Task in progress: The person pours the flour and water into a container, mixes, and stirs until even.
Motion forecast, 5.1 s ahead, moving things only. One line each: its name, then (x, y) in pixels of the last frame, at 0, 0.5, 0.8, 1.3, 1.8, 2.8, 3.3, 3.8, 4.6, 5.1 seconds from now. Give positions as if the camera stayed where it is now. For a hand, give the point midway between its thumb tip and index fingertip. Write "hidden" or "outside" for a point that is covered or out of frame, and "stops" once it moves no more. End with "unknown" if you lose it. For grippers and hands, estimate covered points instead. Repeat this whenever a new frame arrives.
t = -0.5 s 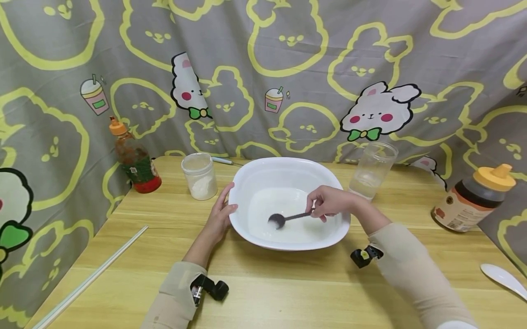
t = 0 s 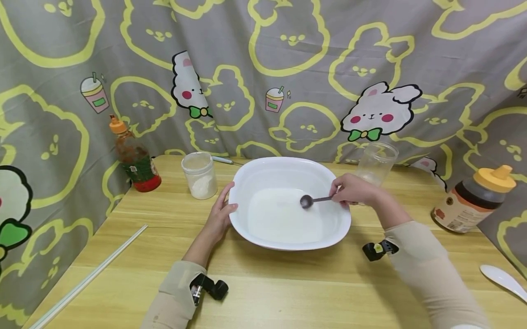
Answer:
brown long-handled spoon: (321, 199) (300, 221) (324, 204) (301, 209) (318, 192) (380, 187) (390, 209) (391, 219) (388, 222) (387, 223)
right hand: (333, 202) (317, 217) (336, 204) (316, 210) (337, 195) (408, 204) (420, 222) (417, 232) (409, 235) (407, 237)

